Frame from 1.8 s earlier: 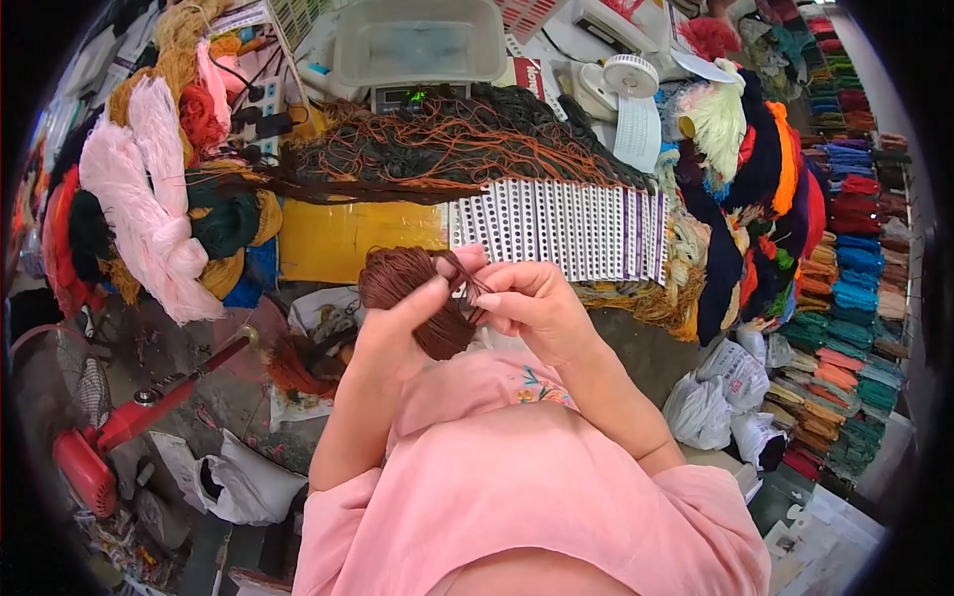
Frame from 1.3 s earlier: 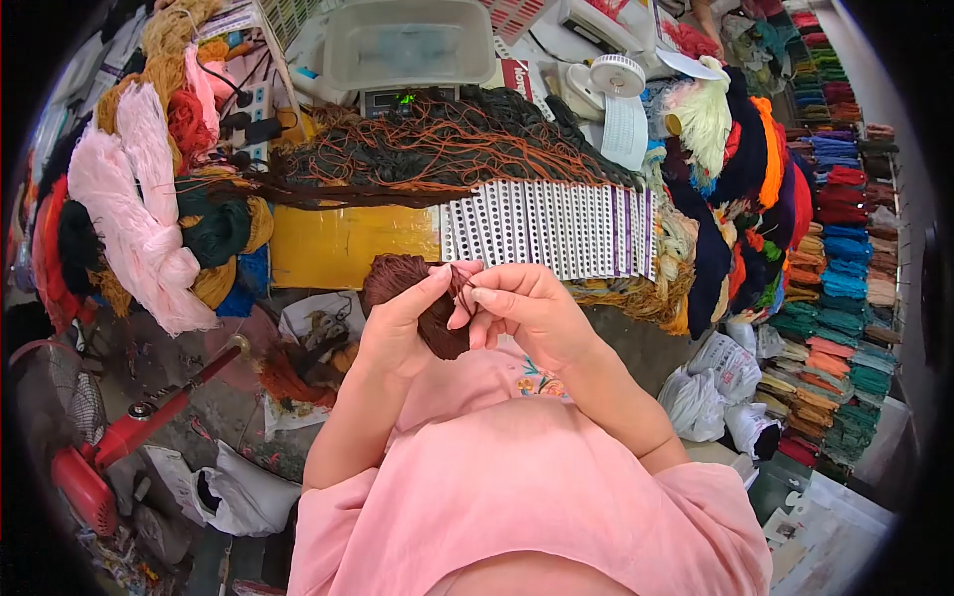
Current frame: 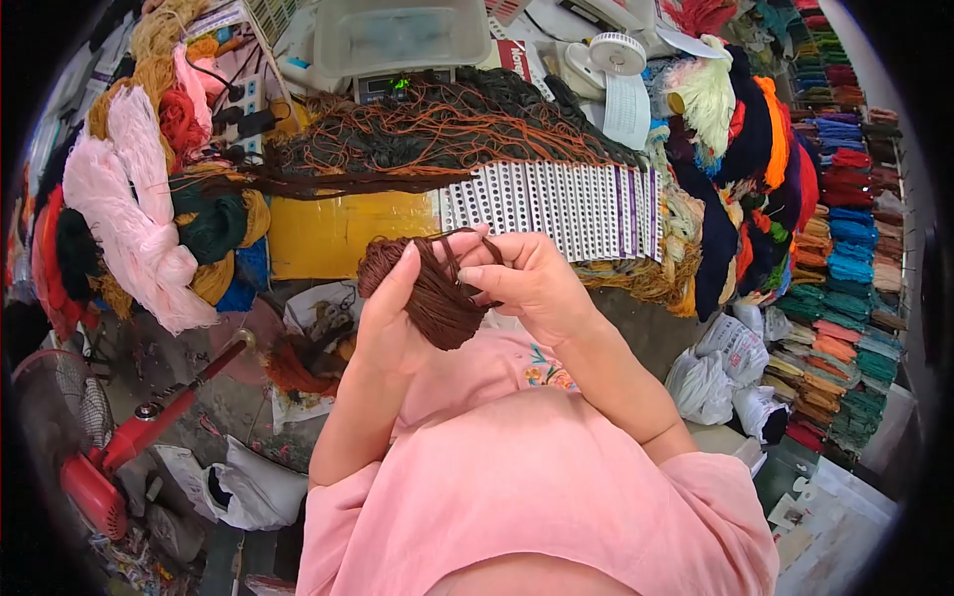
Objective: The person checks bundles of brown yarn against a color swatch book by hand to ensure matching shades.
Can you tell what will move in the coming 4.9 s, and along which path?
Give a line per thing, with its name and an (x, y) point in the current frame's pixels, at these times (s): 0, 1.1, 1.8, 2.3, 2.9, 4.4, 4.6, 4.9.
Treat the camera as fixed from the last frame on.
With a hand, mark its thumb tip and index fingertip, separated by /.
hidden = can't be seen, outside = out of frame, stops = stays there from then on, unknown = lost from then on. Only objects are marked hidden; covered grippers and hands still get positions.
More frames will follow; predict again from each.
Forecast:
brown yarn bundle: (422, 289) (415, 293) (429, 289) (427, 293) (418, 287) (443, 180) (446, 190) (462, 176)
left hand: (410, 246)/(473, 233) (424, 264)/(442, 265) (443, 265)/(449, 258) (440, 264)/(451, 258) (431, 252)/(448, 253) (478, 185)/(473, 191) (478, 200)/(475, 201) (490, 181)/(491, 181)
right hand: (470, 274)/(456, 265) (483, 281)/(472, 275) (488, 273)/(487, 277) (470, 278)/(464, 283) (457, 268)/(455, 275) (506, 181)/(506, 176) (502, 189)/(503, 174) (501, 201)/(499, 177)

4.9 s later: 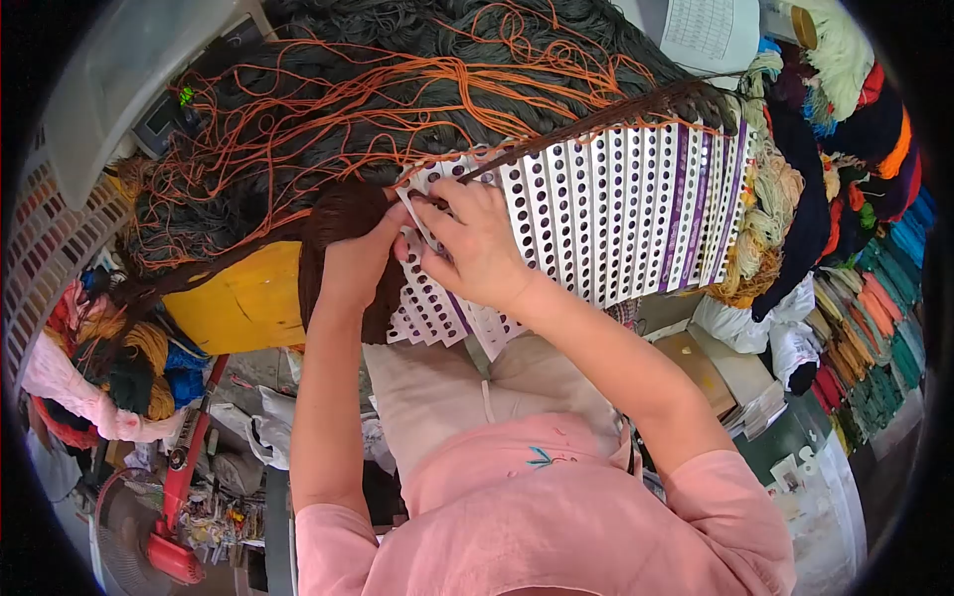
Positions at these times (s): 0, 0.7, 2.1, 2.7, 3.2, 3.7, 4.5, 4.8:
brown yarn bundle: (346, 216) (348, 215) (322, 238) (257, 440) (290, 580) outside outside outside
left hand: (404, 207)/(411, 198) (381, 222)/(402, 191) (367, 231)/(374, 237) (202, 439)/(219, 413) (259, 580)/(304, 561) outside outside outside
right hand: (429, 249)/(418, 203) (439, 207)/(428, 191) (433, 211)/(426, 178) (423, 247)/(425, 204) (343, 587)/(334, 585) outside outside outside

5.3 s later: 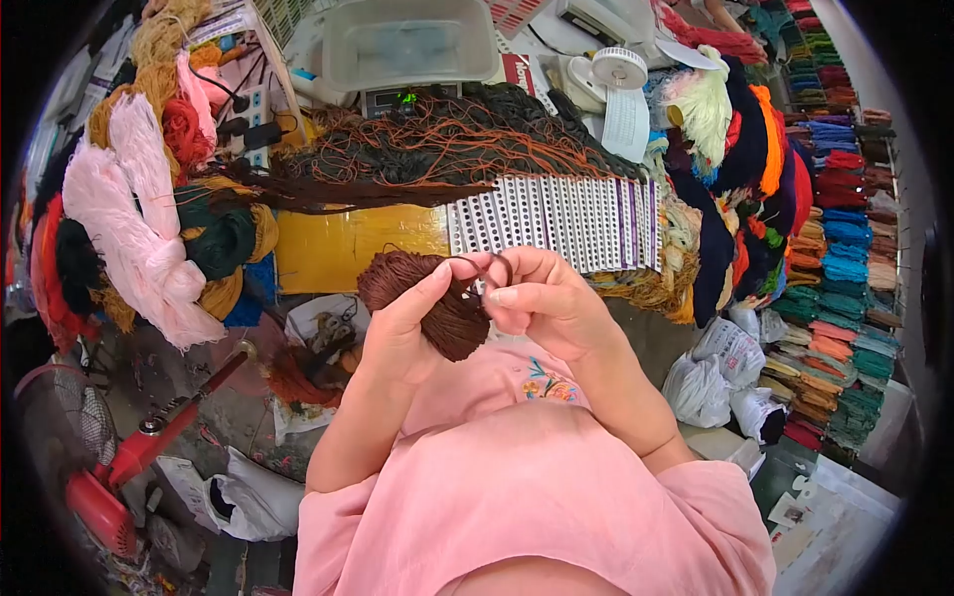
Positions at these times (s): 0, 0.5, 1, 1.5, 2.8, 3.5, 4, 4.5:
brown yarn bundle: (423, 301) (428, 307) (414, 315) (419, 313) (385, 260) (482, 190) (478, 192) (492, 183)
left hand: (431, 269)/(465, 266) (423, 275)/(477, 261) (436, 292)/(456, 271) (443, 292)/(464, 270) (378, 232)/(386, 229) (512, 192)/(512, 189) (503, 192)/(504, 194) (517, 188)/(521, 183)
right hand: (501, 291)/(500, 287) (476, 296)/(461, 278) (472, 299)/(461, 296) (471, 295)/(457, 286) (643, 190)/(640, 188) (522, 217)/(525, 184) (521, 204)/(522, 185) (523, 194)/(520, 185)

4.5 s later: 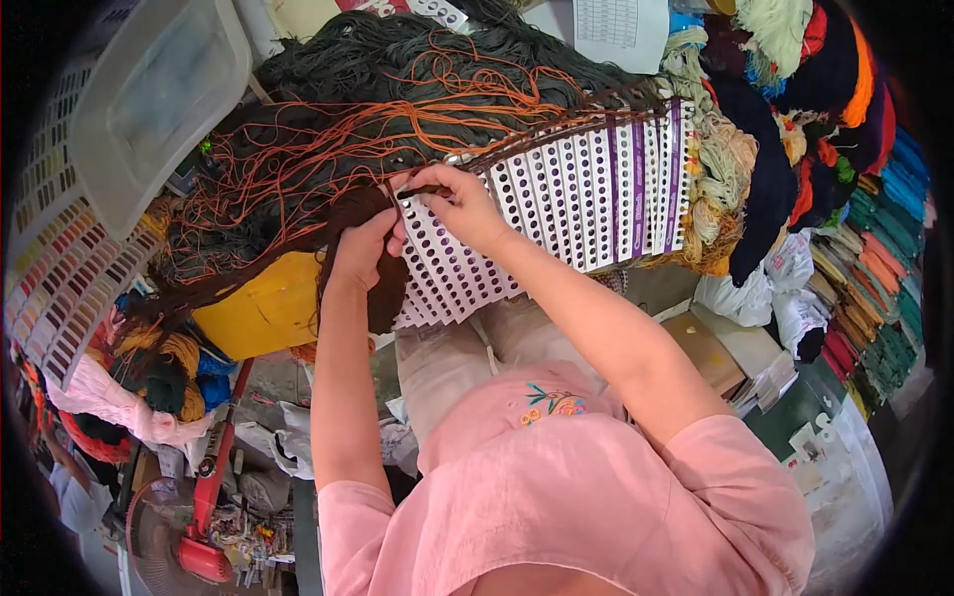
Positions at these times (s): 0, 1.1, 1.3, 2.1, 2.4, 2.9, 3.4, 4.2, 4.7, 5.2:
brown yarn bundle: (358, 221) (306, 475) (316, 526) (313, 542) (295, 557) (291, 565) (311, 555) (302, 520) (286, 385) (357, 225)
left hand: (401, 212)/(413, 187) (266, 469)/(293, 429) (279, 527)/(317, 483) (274, 539)/(318, 517) (294, 555)/(310, 555) (276, 557)/(303, 566) (280, 549)/(315, 540) (312, 514)/(326, 520) (207, 397)/(212, 378) (421, 202)/(416, 203)
right hand: (424, 201)/(415, 188) (367, 404)/(370, 397) (341, 513)/(337, 510) (346, 571)/(336, 569) (337, 581)/(327, 576) (329, 577)/(322, 566) (331, 557)/(323, 550) (427, 550)/(430, 546) (817, 228)/(813, 231) (445, 205)/(442, 190)

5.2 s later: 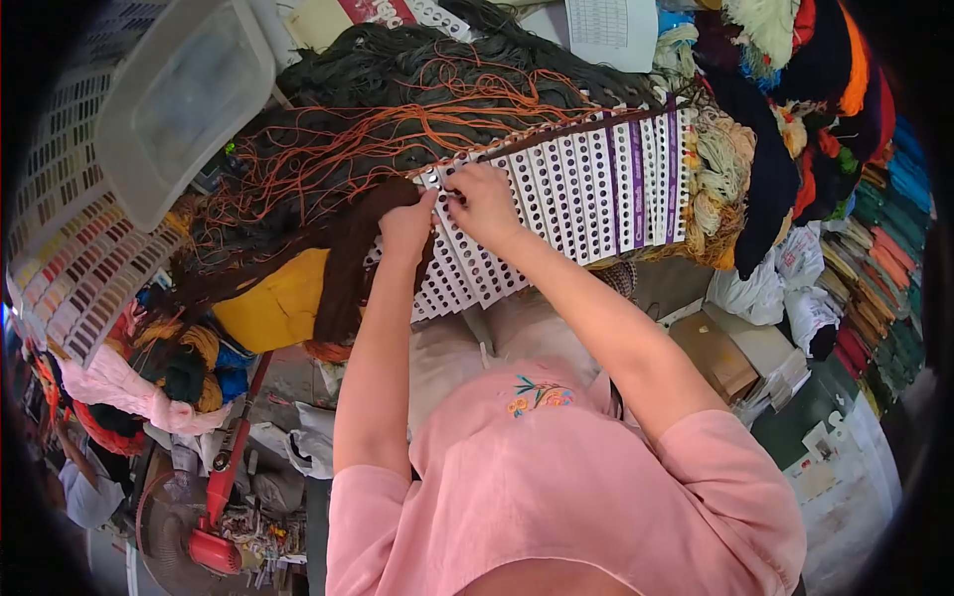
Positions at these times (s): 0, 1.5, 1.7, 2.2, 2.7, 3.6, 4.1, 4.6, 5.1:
brown yarn bundle: (373, 221) (255, 375) (311, 419) (328, 508) (340, 535) (337, 544) (341, 552) (342, 551) (349, 536)
left hand: (432, 198)/(427, 199) (196, 368)/(210, 349) (275, 403)/(300, 373) (308, 506)/(337, 477) (341, 539)/(365, 523) (343, 548)/(357, 537) (321, 545)/(356, 549) (333, 550)/(361, 543) (345, 536)/(365, 519)
right hand: (454, 200)/(451, 186) (437, 219)/(433, 178) (407, 294)/(411, 279) (358, 519)/(349, 519) (386, 556)/(374, 555) (381, 565)/(370, 564) (388, 559)/(371, 555) (383, 556)/(383, 552) (394, 552)/(387, 546)

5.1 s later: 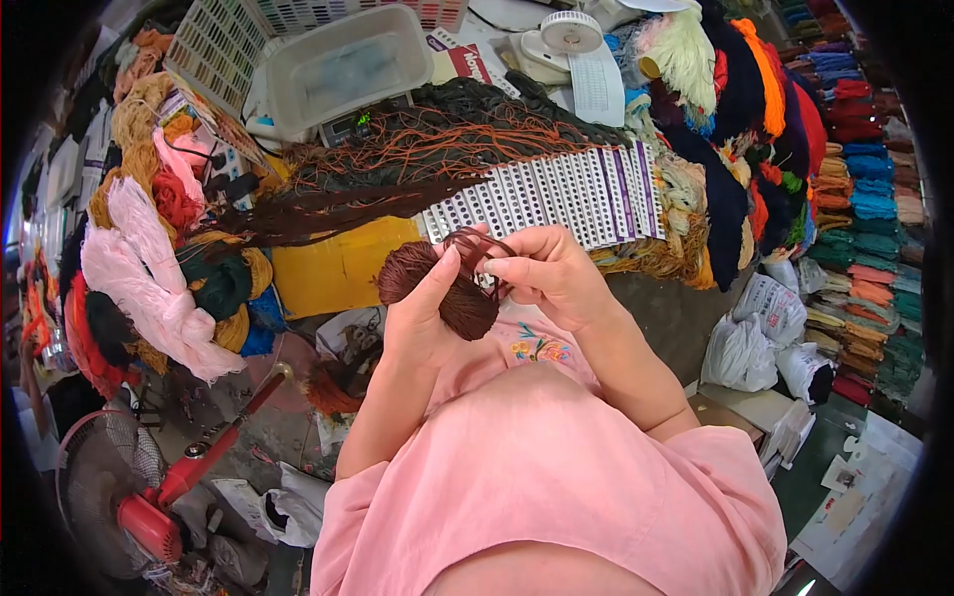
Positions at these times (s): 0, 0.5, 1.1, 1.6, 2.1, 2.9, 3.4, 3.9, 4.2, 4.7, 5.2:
brown yarn bundle: (438, 289) (382, 264) (392, 239) (462, 189) (468, 180) (450, 183) (381, 241) (446, 232) (457, 252) (457, 285) (449, 294)
left hand: (450, 253)/(477, 235) (293, 242)/(287, 256) (401, 211)/(409, 211) (500, 189)/(499, 194) (492, 178)/(495, 178) (465, 182)/(462, 190) (333, 199)/(350, 201) (421, 198)/(473, 191) (479, 241)/(500, 217) (468, 252)/(504, 238) (462, 264)/(504, 250)
right hand: (499, 266)/(489, 270) (687, 148)/(678, 147) (599, 161)/(596, 158) (515, 186)/(513, 172) (515, 189)/(514, 172) (508, 190)/(513, 168) (512, 197)/(514, 173) (498, 212)/(487, 222) (502, 243)/(488, 240) (518, 272)/(507, 269) (526, 278)/(512, 278)

